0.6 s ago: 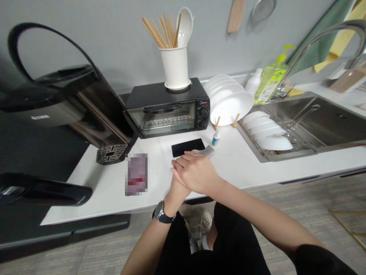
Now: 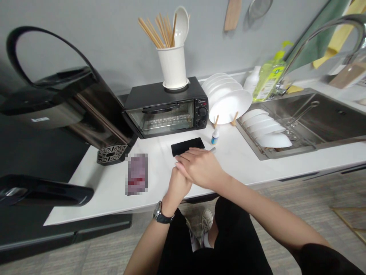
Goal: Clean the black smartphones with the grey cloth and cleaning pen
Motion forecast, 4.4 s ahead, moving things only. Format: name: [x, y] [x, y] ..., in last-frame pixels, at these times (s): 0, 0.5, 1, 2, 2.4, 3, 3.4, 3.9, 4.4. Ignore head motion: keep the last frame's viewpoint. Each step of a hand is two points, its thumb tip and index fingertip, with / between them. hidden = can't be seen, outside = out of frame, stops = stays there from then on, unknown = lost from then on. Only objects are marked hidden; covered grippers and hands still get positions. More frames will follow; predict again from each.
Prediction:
black smartphone with oval camera: [196, 156] hidden hidden hidden [198, 157] [194, 166] [192, 172] [195, 172] [196, 170]
grey cloth: [205, 153] [206, 155] [204, 154] [206, 157] [187, 178] [186, 184] [220, 156] [206, 165] [181, 176]
right hand: [175, 166]/[179, 165] [172, 168]/[178, 167] [169, 167]/[175, 167] [173, 167]/[177, 162] [181, 162]/[186, 166] [179, 169]/[182, 166] [227, 146]/[217, 152] [214, 167]/[207, 160] [184, 190]/[179, 175]

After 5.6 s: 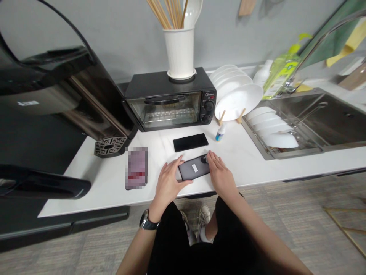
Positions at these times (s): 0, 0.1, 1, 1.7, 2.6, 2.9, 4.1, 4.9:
grey cloth: hidden hidden hidden [201, 165] [189, 175] [212, 172] [210, 161] [207, 168]
right hand: [213, 167]/[206, 154] [209, 164]/[202, 151] [214, 166]/[206, 151] [208, 181]/[195, 173] [188, 177]/[185, 177] [211, 169]/[207, 169] [210, 160]/[210, 161] [206, 164]/[207, 167]

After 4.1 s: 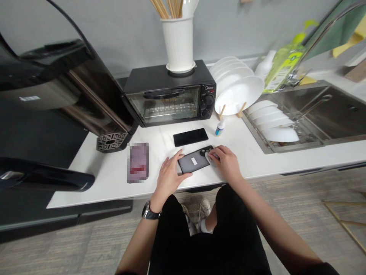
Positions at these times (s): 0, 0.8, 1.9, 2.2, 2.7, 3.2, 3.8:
grey cloth: [209, 156] [206, 163] [215, 151] [184, 162] [214, 155] [183, 167] [193, 155]
right hand: [210, 154]/[209, 156] [206, 159]/[207, 161] [214, 149]/[213, 151] [189, 154]/[188, 156] [214, 153]/[213, 156] [185, 162]/[184, 163] [193, 152]/[192, 154]

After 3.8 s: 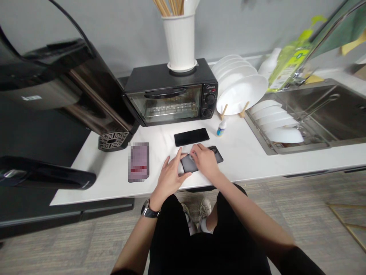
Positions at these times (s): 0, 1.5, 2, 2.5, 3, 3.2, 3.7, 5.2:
black smartphone with oval camera: [201, 160] [197, 160] [198, 160] [202, 159] [197, 160] [201, 159] [198, 158] [190, 161]
grey cloth: [193, 155] [203, 153] [211, 160] [182, 167] [213, 153] [186, 159] [216, 155] [208, 158]
right hand: [194, 152]/[193, 154] [202, 150]/[201, 152] [210, 159]/[208, 159] [181, 164]/[180, 165] [211, 150]/[210, 151] [187, 157]/[187, 158] [213, 152]/[213, 152] [198, 161]/[198, 161]

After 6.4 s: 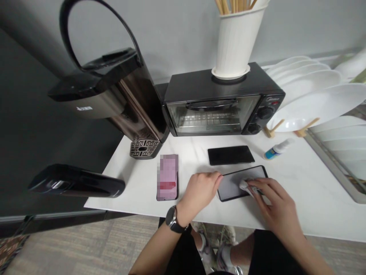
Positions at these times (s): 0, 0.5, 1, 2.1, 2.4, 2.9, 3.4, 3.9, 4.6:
black smartphone with oval camera: [242, 183] [265, 187] stops
dark smartphone with barcode label: [230, 155] [235, 156] [243, 183] [237, 187] [238, 189] [236, 188] [239, 187] stops
grey cloth: [248, 187] [245, 187] [287, 186] [238, 199] [247, 180] [248, 193] [224, 202] [221, 191] [219, 194]
left hand: [222, 180]/[219, 182] [224, 168]/[226, 154] [234, 188]/[233, 182] [229, 208]/[221, 184] [231, 210]/[223, 184] [231, 210]/[222, 184] [220, 201]/[222, 185] stops
right hand: [255, 192]/[248, 187] [247, 188]/[243, 185] [286, 187]/[281, 185] [244, 212]/[233, 197] [249, 193]/[242, 176] [253, 209]/[243, 190] [230, 218]/[219, 200] [224, 208]/[220, 187] [224, 212]/[217, 192]

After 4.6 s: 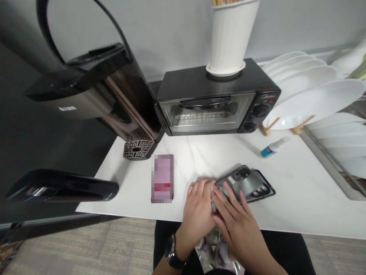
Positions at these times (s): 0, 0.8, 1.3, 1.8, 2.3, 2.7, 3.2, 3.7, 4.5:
grey cloth: [214, 194] [241, 195] [217, 204] [220, 189] [236, 191] [251, 192] [220, 196] [222, 195] [226, 194]
left hand: [216, 203]/[217, 186] [219, 206]/[218, 183] [214, 202]/[218, 184] [219, 204]/[218, 185] [226, 207]/[221, 187] [228, 207]/[221, 186] [219, 201]/[219, 185] [229, 208]/[223, 186] [223, 202]/[220, 186]
right hand: [219, 213]/[212, 192] [245, 216]/[238, 194] [222, 225]/[215, 202] [223, 203]/[219, 181] [244, 189]/[242, 171] [249, 209]/[239, 188] [223, 210]/[217, 187] [250, 198]/[244, 176] [222, 218]/[218, 191]

